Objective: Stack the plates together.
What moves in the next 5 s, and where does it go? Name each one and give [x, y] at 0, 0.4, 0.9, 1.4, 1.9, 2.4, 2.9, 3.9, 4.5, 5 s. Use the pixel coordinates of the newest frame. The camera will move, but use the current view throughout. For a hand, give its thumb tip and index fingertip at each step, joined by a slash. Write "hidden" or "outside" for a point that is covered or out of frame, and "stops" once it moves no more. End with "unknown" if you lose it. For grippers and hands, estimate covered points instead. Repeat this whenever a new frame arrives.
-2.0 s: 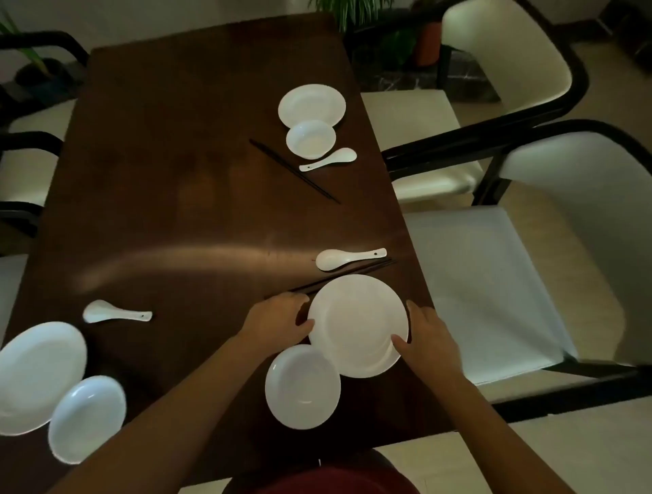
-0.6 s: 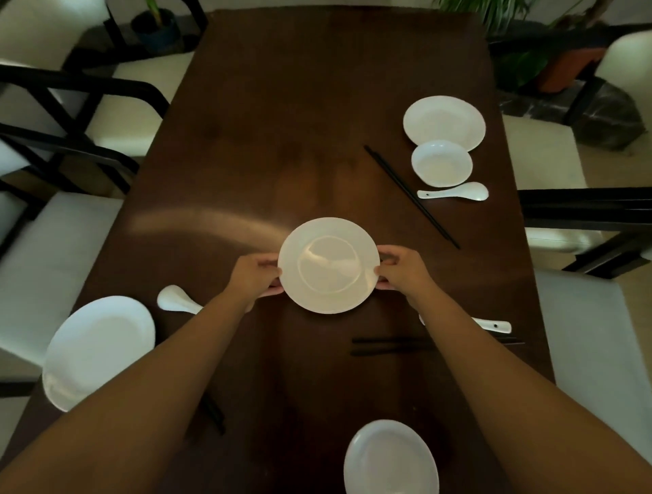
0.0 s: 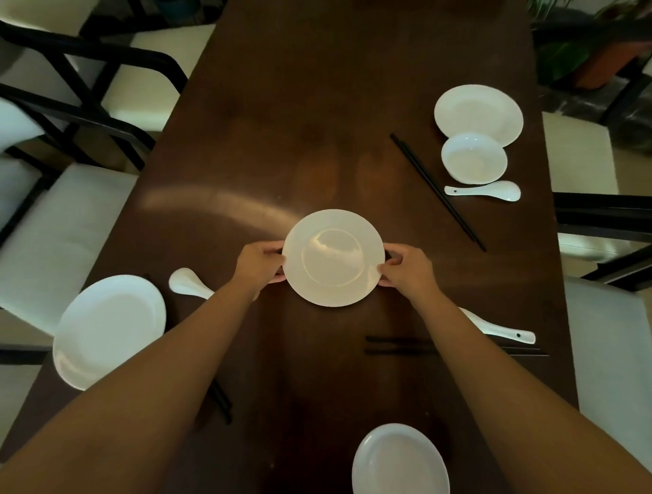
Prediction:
white plate: [109, 330] [109, 330] [109, 330] [116, 330] [124, 294] [313, 256] [330, 260] [370, 207] [371, 192] [373, 189]
left hand: [281, 263]/[288, 245] [231, 263]/[234, 243] [55, 367]/[46, 331] [73, 362]/[66, 337] [66, 311]/[77, 286] [259, 249]/[270, 231] [283, 256]/[290, 236] [348, 221]/[346, 190] [374, 245]/[384, 229] [379, 244]/[391, 225]
right hand: [376, 266]/[377, 243] [329, 257]/[334, 232] [130, 323]/[110, 290] [153, 312]/[159, 288] [185, 271]/[181, 254] [369, 256]/[371, 241] [382, 259]/[380, 246] [412, 216]/[413, 206] [536, 147]/[536, 147] [507, 137]/[517, 134]

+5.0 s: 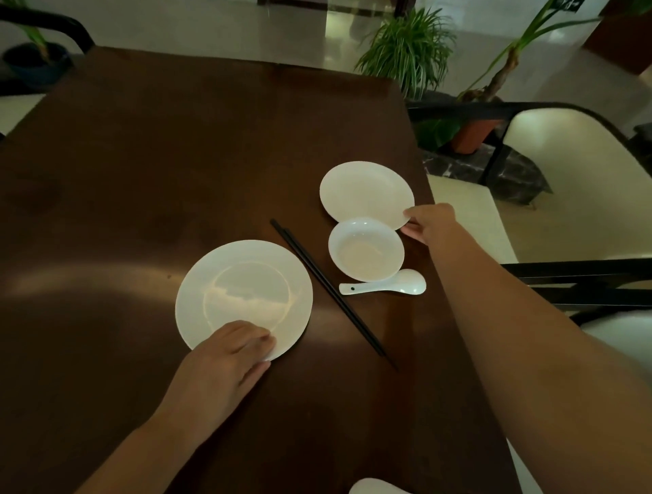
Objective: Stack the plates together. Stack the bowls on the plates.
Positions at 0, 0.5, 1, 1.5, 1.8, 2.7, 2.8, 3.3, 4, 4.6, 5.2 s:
white plate: [244, 300] [244, 301] [241, 318] [241, 318] [241, 318] hidden hidden hidden hidden hidden hidden
white plate: [367, 196] [400, 173] [260, 246] [247, 288] [248, 297] [230, 351] [210, 388] outside outside stops
left hand: [257, 384]/[270, 353] [258, 387]/[270, 349] [172, 267]/[186, 263] [179, 304]/[185, 293] [186, 310]/[184, 297] [142, 381]/[150, 369] [115, 427]/[127, 407] outside outside outside outside
right hand: [401, 216]/[410, 211] [438, 194]/[441, 191] [326, 259]/[325, 253] [300, 300]/[306, 303] [299, 304]/[307, 309] [282, 373]/[290, 353] [268, 409]/[277, 383] outside outside outside outside

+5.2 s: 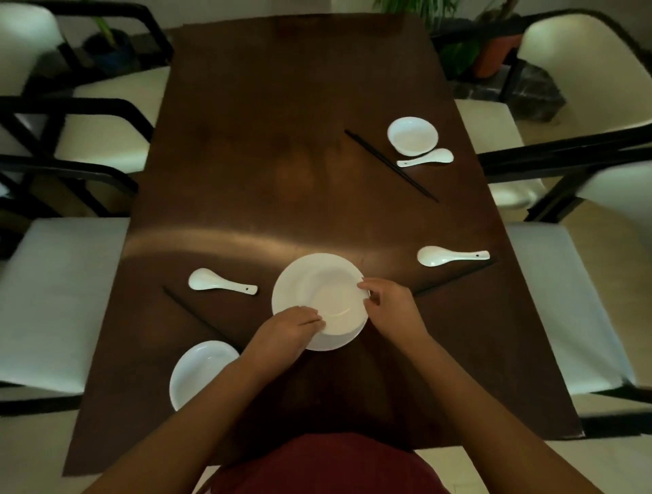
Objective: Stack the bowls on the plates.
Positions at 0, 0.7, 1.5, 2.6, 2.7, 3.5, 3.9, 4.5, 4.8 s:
small white bowl: [335, 303] [310, 302] [310, 302] hidden hidden hidden hidden hidden hidden
small white bowl: [205, 377] [205, 377] [209, 363] [323, 295] stops
small white bowl: [413, 136] [413, 136] [413, 136] [413, 136] [413, 136] [413, 136] [416, 136] [405, 129] [383, 152]
left hand: [304, 348]/[319, 326] [240, 341]/[242, 321] [175, 363]/[178, 346] [293, 293]/[288, 274] [294, 289]/[287, 270] [405, 125]/[406, 106] [397, 130]/[388, 120] [378, 133]/[378, 117] [352, 155]/[353, 134]
right hand: [367, 299]/[359, 281] [293, 335]/[283, 314] [245, 347]/[238, 334] [355, 283]/[352, 270] [354, 284]/[353, 272] [452, 126]/[454, 113] [440, 131]/[441, 127] [430, 131]/[428, 121] [411, 154]/[411, 139]

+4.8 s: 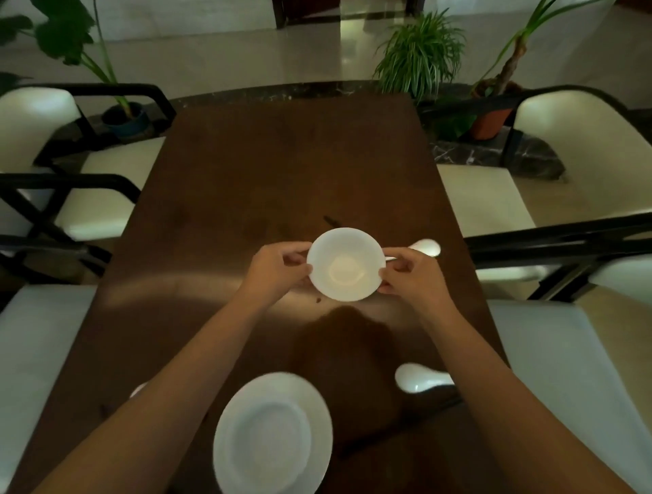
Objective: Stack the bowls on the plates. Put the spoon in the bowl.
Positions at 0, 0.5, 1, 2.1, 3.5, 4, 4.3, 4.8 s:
small white bowl: [346, 264] [270, 421] [267, 438] stops
white ceramic spoon: [139, 390] [139, 390] [139, 390] [153, 405] [262, 377] [363, 374] [368, 375] [381, 372]
white ceramic spoon: [426, 378] [426, 378] [426, 378] [426, 378] [426, 378] [426, 378] [425, 371] [394, 361]
left hand: [310, 268]/[314, 243] [231, 431]/[237, 394] [228, 444]/[229, 410] [143, 410]/[155, 368] [262, 366]/[267, 350] [354, 367]/[350, 353] [358, 367]/[355, 355] [375, 357]/[378, 344]
right hand: [378, 268]/[378, 250] [308, 419]/[305, 396] [303, 434]/[308, 409] [184, 408]/[186, 396] [281, 414]/[275, 420] [444, 383]/[442, 360] [443, 371]/[437, 363] [394, 365]/[399, 368]

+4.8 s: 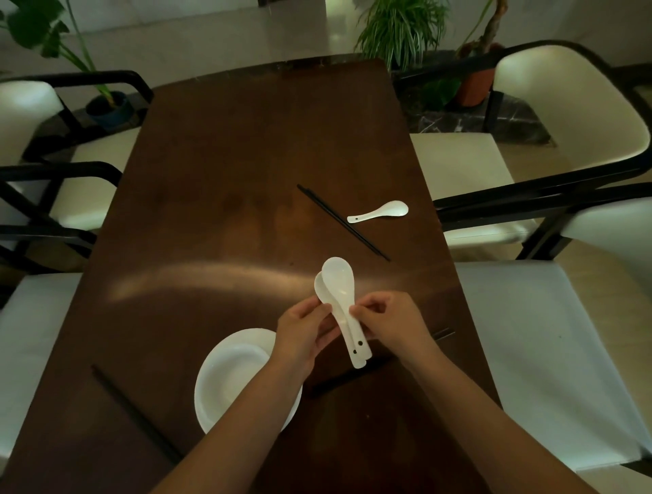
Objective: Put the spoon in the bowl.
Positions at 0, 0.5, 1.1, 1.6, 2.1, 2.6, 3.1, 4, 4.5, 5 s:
white ceramic spoon: [334, 316] [333, 308] [320, 278] [330, 285] [335, 296] [302, 318] [217, 353] [222, 386] stops
white ceramic spoon: [345, 305] [333, 305] [319, 276] [329, 282] [333, 295] [302, 316] [217, 352] [222, 385] stops
white ceramic spoon: [380, 212] [380, 212] [371, 215] [340, 228] [326, 289] [298, 312] [205, 356] [200, 396] [194, 400] [193, 403]
left hand: [331, 305]/[335, 293] [325, 293]/[320, 284] [312, 267]/[307, 260] [323, 270]/[324, 266] [318, 270]/[330, 271] [299, 290]/[305, 285] [183, 358]/[186, 355] [188, 387]/[189, 383] [168, 382]/[177, 382] [121, 428]/[141, 389]
right hand: [346, 309]/[349, 309] [350, 293]/[357, 303] [384, 213]/[377, 208] [341, 232]/[337, 223] [333, 299]/[323, 281] [302, 269]/[296, 262] [255, 337]/[252, 338] [249, 371]/[255, 369] [250, 386]/[249, 369] [147, 477]/[158, 437]

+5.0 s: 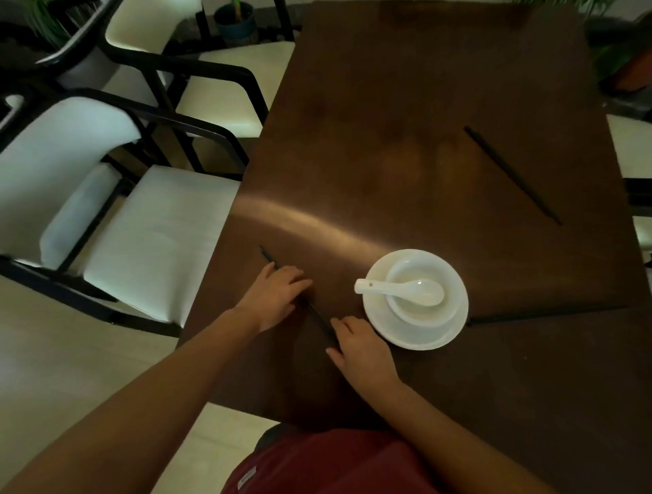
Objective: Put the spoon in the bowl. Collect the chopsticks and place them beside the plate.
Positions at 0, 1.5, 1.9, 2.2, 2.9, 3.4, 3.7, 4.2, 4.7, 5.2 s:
pair of black chopsticks: [308, 307] [380, 244] [451, 239] [457, 242] [468, 286] [523, 305] [515, 291] [515, 282] [492, 233] [443, 220]
pair of black chopsticks: [548, 314] [548, 314] [548, 314] [550, 322] [587, 312] [564, 292] [544, 266] [535, 258] [510, 225] [459, 209]
pair of black chopsticks: [512, 175] [512, 175] [512, 175] [512, 175] [512, 175] [512, 175] [512, 175] [512, 175] [518, 178] [494, 187]
left hand: [293, 303]/[310, 276] [384, 248]/[400, 247] [459, 233]/[469, 231] [467, 237]/[478, 236] [479, 275]/[488, 278] [530, 299]/[547, 312] [527, 290]/[544, 294] [529, 278]/[543, 282] [505, 225]/[522, 226] [459, 208]/[472, 207]
right hand: [328, 346]/[332, 318] [403, 321]/[407, 308] [538, 322]/[535, 293] [551, 327]/[540, 318] [579, 303]/[561, 291] [571, 299]/[551, 289] [551, 268]/[534, 252] [537, 231]/[526, 234] [550, 195]/[559, 187] [540, 202]/[539, 202]

